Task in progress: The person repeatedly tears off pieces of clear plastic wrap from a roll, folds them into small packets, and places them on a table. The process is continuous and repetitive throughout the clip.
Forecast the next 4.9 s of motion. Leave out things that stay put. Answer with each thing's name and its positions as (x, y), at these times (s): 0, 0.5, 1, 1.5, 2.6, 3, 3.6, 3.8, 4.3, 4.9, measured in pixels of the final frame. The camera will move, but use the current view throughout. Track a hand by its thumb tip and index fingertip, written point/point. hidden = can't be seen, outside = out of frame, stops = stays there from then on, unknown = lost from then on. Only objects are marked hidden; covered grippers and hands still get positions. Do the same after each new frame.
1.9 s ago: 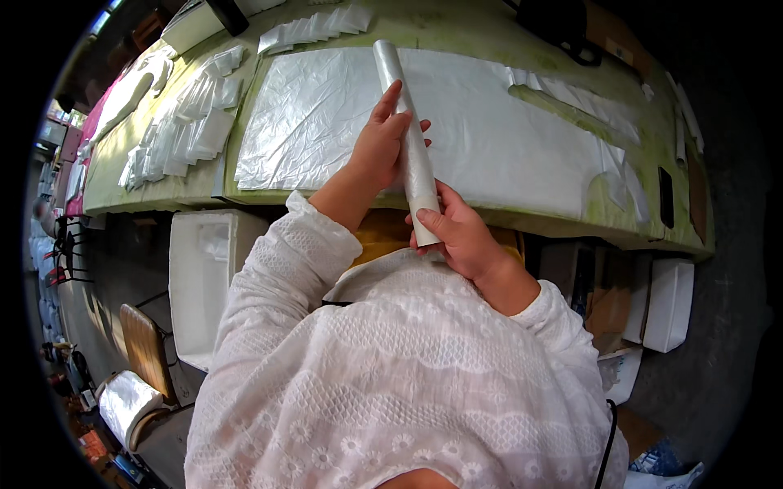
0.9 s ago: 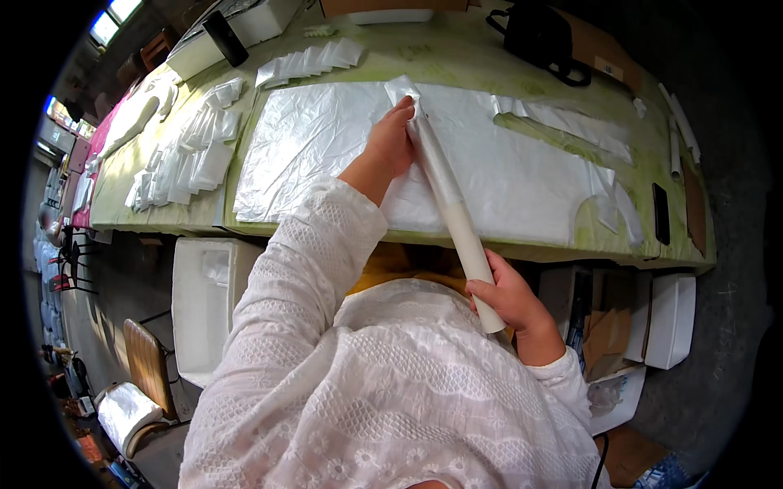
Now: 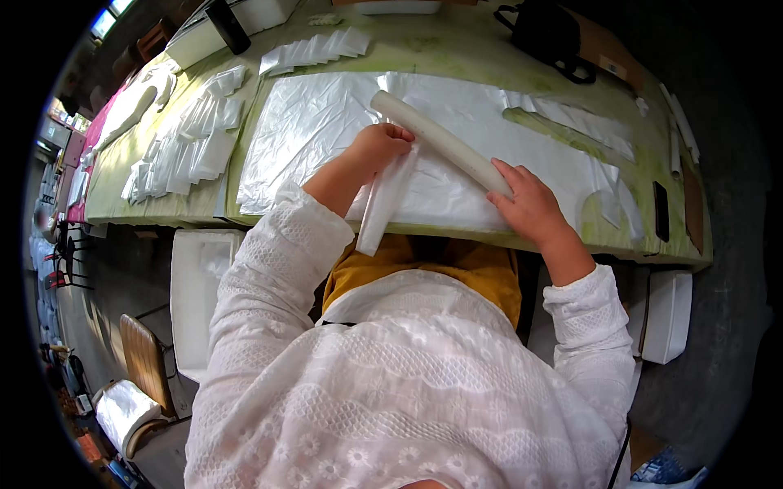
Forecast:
white rolling tube: (445, 143) (486, 135) (493, 143) stops
clear plastic bag: (389, 177) (410, 198) (412, 199) (417, 173) (412, 190) (439, 215) (450, 184) (450, 181) (447, 184) (391, 244)
left hand: (409, 147)/(410, 143) (401, 274)/(410, 267) (385, 243)/(413, 208) (405, 212)/(404, 196) (423, 230)/(408, 179) (408, 244)/(439, 212) (424, 194)/(420, 193) (424, 191)/(423, 183) (429, 234)/(438, 199) (390, 240)/(377, 208)
right hand: (496, 200)/(500, 166) (505, 183)/(503, 147) (440, 232)/(419, 207) (434, 193)/(437, 193) (429, 202)/(437, 185) (459, 226)/(454, 214) (457, 203)/(464, 204) (459, 200)/(467, 203) (461, 194)/(463, 166) (436, 236)/(432, 221)

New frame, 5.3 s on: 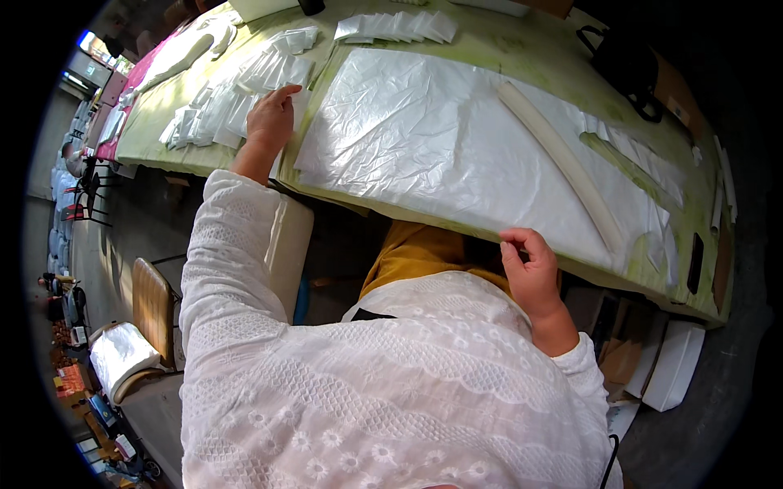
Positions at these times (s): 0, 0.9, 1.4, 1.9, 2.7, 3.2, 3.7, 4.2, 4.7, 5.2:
white rolling tube: (565, 159) (560, 151) (569, 200) (588, 211) (588, 211) (588, 211) (588, 211) (584, 213) (555, 195) (551, 189)
clear plastic bag: (281, 110) (282, 115) (297, 116) stops
clear plastic bag: (477, 141) (477, 141) (477, 141) (540, 180) (552, 186) (537, 174) (534, 169) (511, 162) (457, 143) (443, 136)
left hand: (289, 100)/(296, 92) (277, 116)/(285, 97) (503, 217)/(521, 188) (591, 241)/(602, 231) (596, 229)/(594, 224) (623, 171)/(593, 150) (599, 183)/(589, 171) (564, 119)/(567, 120) (456, 120)/(460, 95) (527, 203)/(544, 158)
right hand: (505, 245)/(505, 235) (583, 220)/(588, 202) (549, 248)/(568, 223) (578, 260)/(577, 246) (600, 262)/(607, 250) (589, 218)/(622, 198) (652, 198)/(653, 195) (583, 231)/(587, 225) (536, 268)/(539, 259) (524, 270)/(526, 258)

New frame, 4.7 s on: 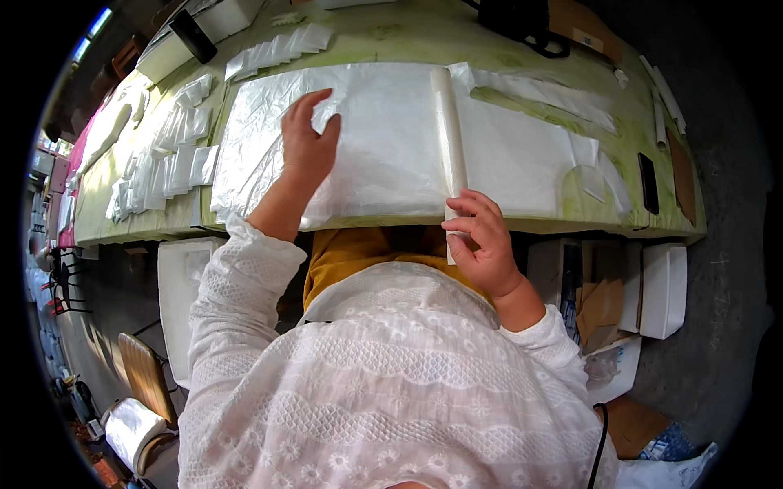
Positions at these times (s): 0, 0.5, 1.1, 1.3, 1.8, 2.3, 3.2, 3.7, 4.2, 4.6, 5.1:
white rolling tube: (451, 159) (443, 154) (442, 159) (440, 159) (440, 150) (429, 138) (414, 164) (404, 161) (308, 156) (249, 158) (219, 157)
clear plastic bag: (355, 141) (336, 140) (326, 156) (329, 155) (333, 143) (338, 134) (330, 139) (314, 142) (290, 138) (248, 145) (227, 136)
left hand: (337, 120)/(333, 96) (432, 177)/(437, 128) (323, 213)/(333, 195) (301, 166)/(307, 147) (347, 136)/(343, 106) (434, 175)/(440, 157) (416, 190)/(421, 162) (393, 178)/(407, 167) (337, 185)/(330, 156) (270, 187)/(256, 151) (232, 168)/(208, 143)
right hand: (453, 237)/(449, 227) (440, 243)/(434, 231) (442, 238)/(436, 220) (441, 236)/(435, 219) (434, 242)/(427, 226) (415, 252)/(409, 240) (406, 132)/(415, 104) (371, 212)/(366, 196) (412, 263)/(407, 257) stops

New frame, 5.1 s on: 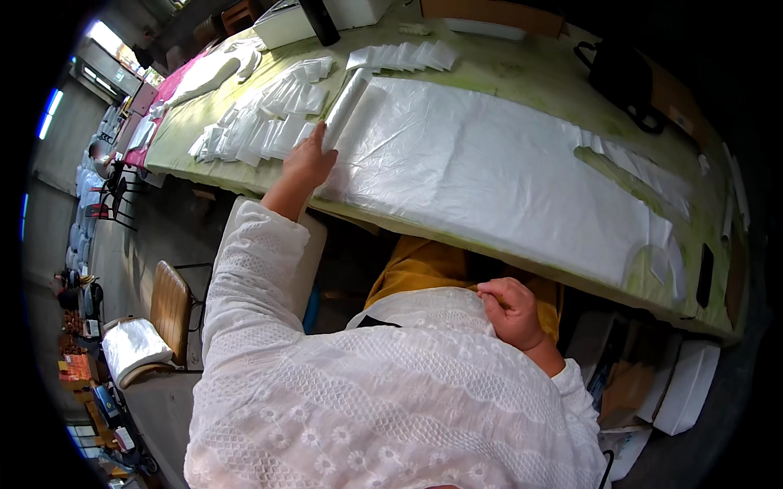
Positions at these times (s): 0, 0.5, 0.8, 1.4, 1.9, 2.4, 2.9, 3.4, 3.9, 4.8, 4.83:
white rolling tube: (328, 137) (459, 222) (464, 208) (480, 195) (520, 240) (538, 171) (555, 173) (559, 179) stops
clear plastic bag: (339, 120) (460, 194) (466, 176) (470, 148) (471, 123) (466, 183) (471, 200) (478, 208) (483, 201) (485, 187) (484, 188)
left hand: (338, 151)/(320, 120) (473, 210)/(444, 175) (474, 220)/(444, 175) (480, 138)/(457, 101) (458, 94)/(452, 84) (484, 151)/(486, 148) (449, 274)/(454, 272) (420, 296)/(453, 262) (458, 234)/(471, 211) (492, 229)/(492, 176) (491, 230)/(490, 176)
right hand: (486, 293)/(483, 286) (471, 256)/(469, 243) (472, 251)/(469, 255) (493, 256)/(482, 250) (541, 354)/(540, 334) (565, 256)/(580, 221) (581, 230)/(590, 196) (493, 256)/(475, 224) (490, 234)/(488, 226) (496, 191)/(508, 183) (496, 195)/(509, 184)

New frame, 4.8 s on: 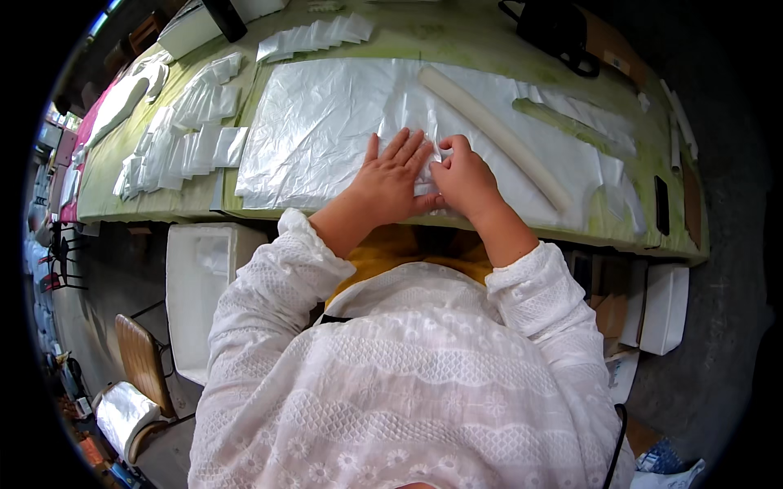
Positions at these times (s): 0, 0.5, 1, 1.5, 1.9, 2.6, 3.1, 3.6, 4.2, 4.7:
white rolling tube: (499, 136) (499, 136) (499, 136) (499, 136) (499, 136) (499, 136) (499, 136) (486, 138) (473, 161) (473, 161)
clear plastic bag: (423, 159) (432, 188) (430, 162) (428, 166) (408, 221) (228, 144) stops
clear plastic bag: (428, 122) (428, 122) (428, 122) (428, 122) (428, 122) (428, 122) (428, 122) (428, 122) (478, 159) (477, 156)
left hand: (437, 200)/(426, 144) (402, 216)/(420, 187) (408, 177)/(400, 176) (421, 188)/(422, 153) (404, 230)/(407, 226) (231, 148)/(232, 130) (226, 159)/(240, 145) (281, 151)/(296, 137) (546, 211)/(559, 193) (555, 207)/(549, 201)
right hand: (435, 163)/(446, 149) (460, 214)/(445, 197) (439, 177)/(451, 181) (437, 175)/(440, 149) (422, 223)/(420, 194) (431, 221)/(430, 211) (491, 203)/(488, 192) (527, 203)/(535, 174) (535, 229)/(548, 207) (550, 251)/(549, 244)

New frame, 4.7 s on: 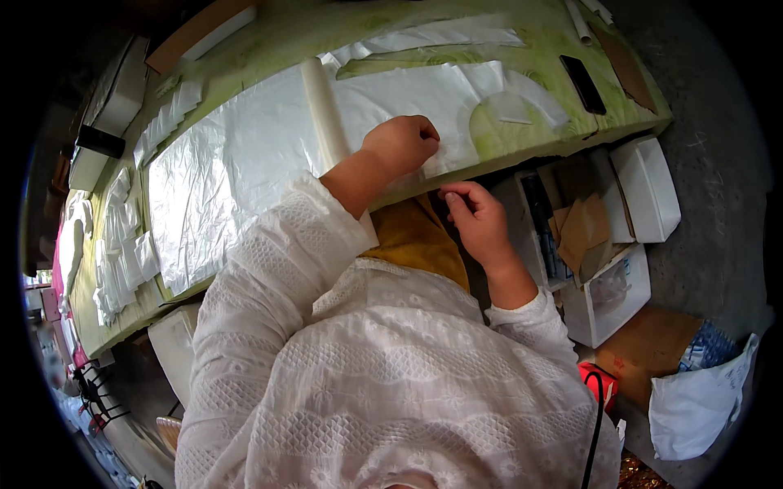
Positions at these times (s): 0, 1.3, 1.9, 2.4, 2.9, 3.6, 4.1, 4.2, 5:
white rolling tube: (333, 144) (333, 144) (305, 162) (291, 168) (280, 176) (216, 203) (178, 212) (171, 218) (266, 180)
clear plastic bag: (349, 137) (296, 151) (252, 161) (273, 157) (201, 198) (183, 206) (166, 201) (160, 204) (248, 168)
left hand: (434, 148)/(430, 144) (270, 161)/(259, 130) (303, 169)/(313, 142) (297, 191)/(295, 167) (254, 170)/(258, 145) (224, 227)/(217, 191) (191, 214)/(156, 204) (181, 219)/(151, 203) (235, 153)/(232, 135)
right hand: (447, 198)/(444, 191) (434, 129)/(437, 107) (311, 230)/(300, 216) (315, 108)/(326, 79) (269, 230)/(253, 218) (313, 275)/(297, 276) (326, 265)/(312, 265) (327, 263)/(313, 264) (277, 265)/(282, 228)

